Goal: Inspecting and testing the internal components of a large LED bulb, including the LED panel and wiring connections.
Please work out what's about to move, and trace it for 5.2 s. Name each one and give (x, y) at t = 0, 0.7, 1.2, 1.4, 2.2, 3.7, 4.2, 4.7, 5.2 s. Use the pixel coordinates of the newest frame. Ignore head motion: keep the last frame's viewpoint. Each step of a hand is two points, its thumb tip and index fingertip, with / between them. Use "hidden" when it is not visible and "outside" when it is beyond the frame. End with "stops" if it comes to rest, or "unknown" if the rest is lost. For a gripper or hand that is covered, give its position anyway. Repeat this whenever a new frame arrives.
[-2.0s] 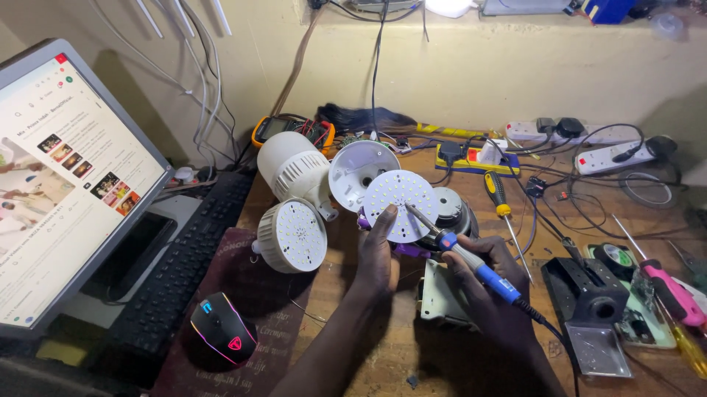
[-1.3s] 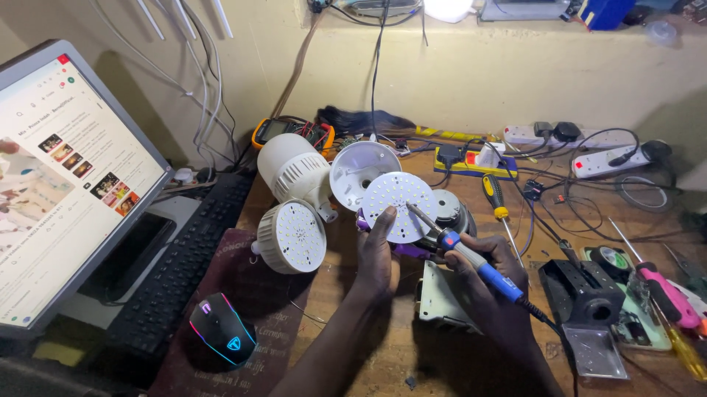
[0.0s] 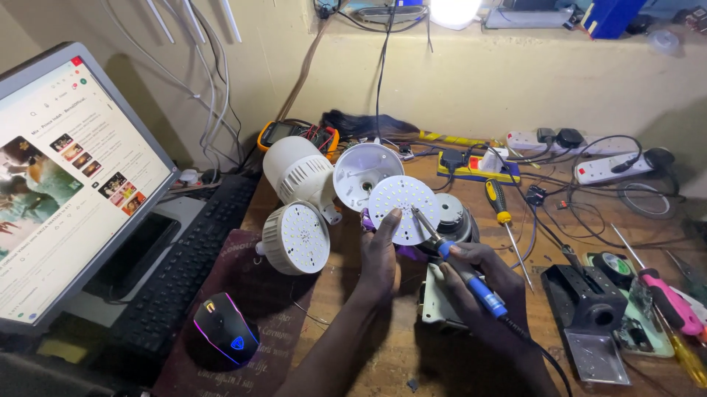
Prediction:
round white LED panel: (403, 210) (405, 210) (405, 211) (405, 210) (407, 212) (415, 212) (421, 209) (422, 209) (430, 202)
blue-handled soldering iron: (461, 267) (457, 273) (458, 269) (455, 270) (453, 272) outside (636, 341) (622, 351) (622, 351)
purple battery pack: (368, 222) (368, 222) (368, 222) (368, 222) (368, 222) (368, 222) (368, 222) (368, 222) (386, 221)
left hand: (399, 212)/(399, 201) (400, 213)/(403, 205) (400, 212)/(402, 203) (399, 210)/(402, 202) (397, 208)/(406, 209) (425, 230)/(417, 222) (433, 228)/(425, 217) (434, 234)/(425, 227) (443, 233)/(431, 246)
right hand: (443, 269)/(454, 256) (440, 283)/(444, 262) (439, 272)/(451, 260) (438, 272)/(448, 259) (441, 285)/(440, 262) outside (614, 321)/(641, 326) (520, 262)/(513, 262) (456, 189)/(454, 175)

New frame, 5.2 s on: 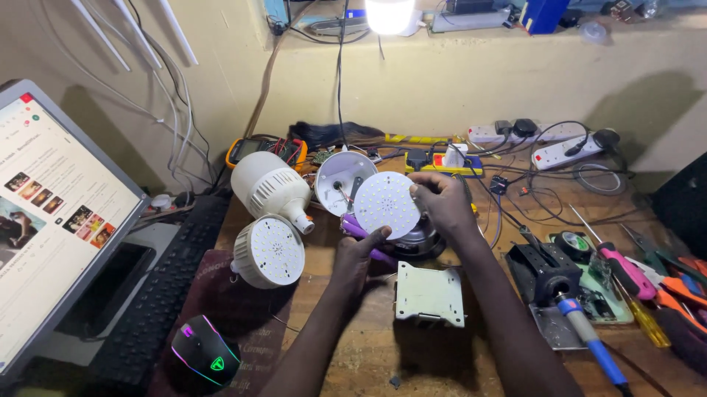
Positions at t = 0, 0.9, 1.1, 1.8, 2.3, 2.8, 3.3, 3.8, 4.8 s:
round white LED panel: (387, 205) (400, 181) (395, 171) (394, 185) (396, 196) (353, 174) (370, 184) (390, 200) (373, 264)
purple battery pack: (353, 227) (358, 232) (364, 231) (363, 230) (370, 235) (370, 235) hidden hidden hidden
left hand: (399, 233)/(392, 246) (384, 236)/(330, 206) (392, 241)/(361, 215) (378, 217)/(346, 205) (356, 209)/(347, 189) (349, 191)/(335, 177) (370, 200)/(357, 182) (398, 218)/(374, 178) (365, 235)/(368, 212)
right hand: (411, 189)/(408, 177) (424, 184)/(421, 175) (419, 179)/(414, 170) (422, 181)/(418, 162) (428, 188)/(433, 168) (423, 221)/(430, 183) (418, 237)/(427, 187) (444, 223)/(437, 214) (467, 183)/(494, 174)

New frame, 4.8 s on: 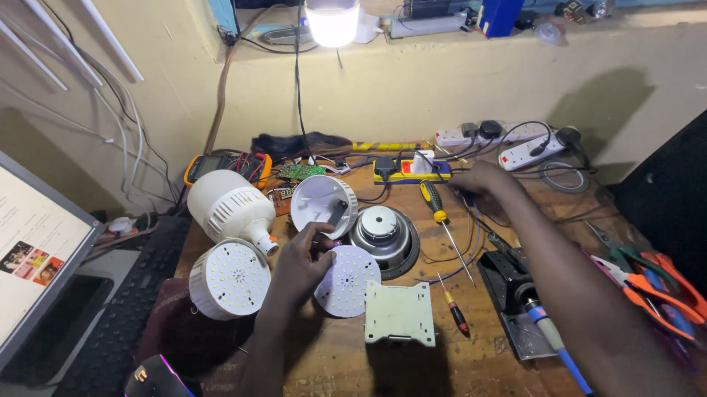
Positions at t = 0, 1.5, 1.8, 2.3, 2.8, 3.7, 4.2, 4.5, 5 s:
thin blue and brown test wires: (477, 232) (444, 158) (438, 170) (430, 168) (434, 169) (443, 170) (461, 185) stops
left hand: (332, 256)/(334, 230) (402, 146)/(404, 144) (386, 171)/(386, 157) (383, 157)/(377, 146) (402, 161)/(401, 153) (387, 160)/(386, 151) (391, 161)/(393, 153) (394, 147)/(393, 149) (396, 148)/(391, 151)
right hand: (438, 191)/(465, 180) (418, 135)/(417, 131) (413, 147)/(413, 151) (408, 156)/(410, 156) (413, 161)/(420, 153) (417, 143)/(414, 148) (411, 143)/(416, 147) (403, 139)/(408, 140) (403, 140)/(408, 141)

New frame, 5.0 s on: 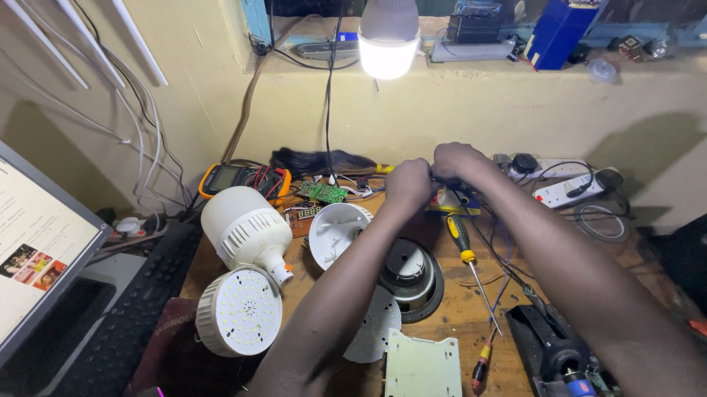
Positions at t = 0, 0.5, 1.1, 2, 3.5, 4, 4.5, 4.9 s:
thin blue and brown test wires: (497, 226) (497, 222) (469, 201) (492, 204) (461, 235) (450, 236) (457, 265) (458, 262)
left hand: (429, 180)/(423, 181) (428, 185)/(422, 183) (430, 187)/(422, 183) (447, 182)/(453, 178) (452, 230)/(442, 243) (436, 229)/(430, 218) (328, 247)/(332, 234) (334, 290)/(333, 271)
right hand: (437, 170)/(440, 170) (432, 172)/(442, 174) (426, 176)/(440, 177) (498, 196)/(497, 195) (435, 266)/(429, 264) (440, 294)/(433, 262) (443, 293)/(424, 277) (448, 272)/(438, 290)

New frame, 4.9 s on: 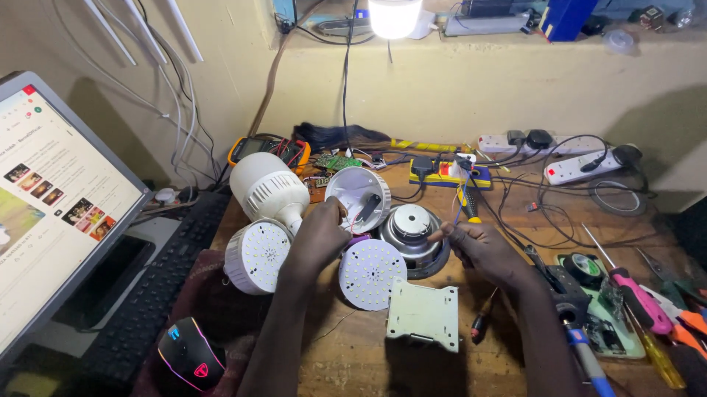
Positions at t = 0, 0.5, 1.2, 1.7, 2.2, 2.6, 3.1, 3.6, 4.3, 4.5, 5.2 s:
round white LED panel: (372, 275) (374, 275) (400, 190) (406, 189) (402, 192) (405, 193) (402, 194) (403, 197) (421, 248) stops
thin blue and brown test wires: (457, 212) (479, 204) (477, 202) (469, 203) (469, 201) (469, 203) (469, 203) (474, 202) (473, 203) (474, 204) (480, 201)
left hand: (343, 236)/(343, 220) (363, 258)/(354, 246) (386, 190)/(378, 176) (407, 199)/(394, 179) (403, 199)/(388, 186) (406, 199)/(390, 190) (404, 197)/(387, 185) (399, 192)/(381, 180) (419, 204)/(414, 192) (419, 206)/(417, 197) (425, 203)/(418, 207)
right hand: (448, 220)/(439, 238) (462, 214)/(452, 205) (464, 206)/(456, 199) (463, 205)/(455, 198) (467, 203)/(460, 195) (462, 205)/(454, 198) (462, 205)/(454, 198) (473, 202)/(466, 195) (471, 203)/(465, 195) (472, 203)/(466, 195) (461, 199)/(460, 203)

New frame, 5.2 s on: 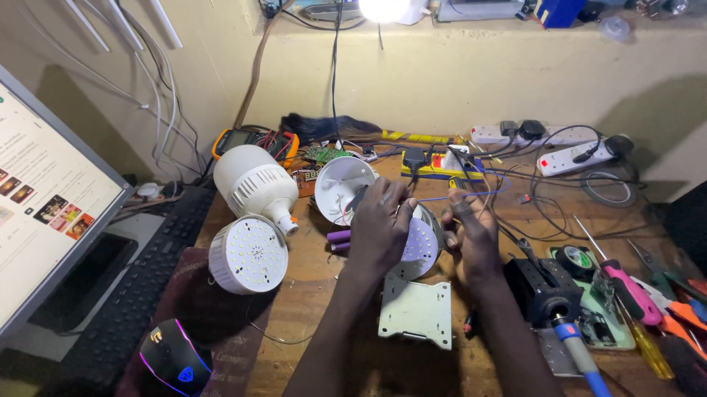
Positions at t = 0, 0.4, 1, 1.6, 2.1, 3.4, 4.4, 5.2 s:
thin blue and brown test wires: (473, 195) (477, 185) (485, 181) (487, 181) (487, 180) (507, 174) (496, 207) (497, 211)
left hand: (416, 197)/(408, 202) (434, 202)/(428, 206) (434, 192)/(423, 201) (439, 200)/(438, 195) (439, 201)/(437, 201) (440, 239)/(450, 219) (427, 203)/(427, 183) (429, 203)/(425, 187)
right hand: (453, 193)/(452, 197) (448, 195)/(441, 194) (457, 192)/(449, 187) (456, 194)/(449, 189) (452, 195)/(444, 191) (484, 184)/(477, 180) (438, 203)/(444, 196) (440, 205)/(451, 206)

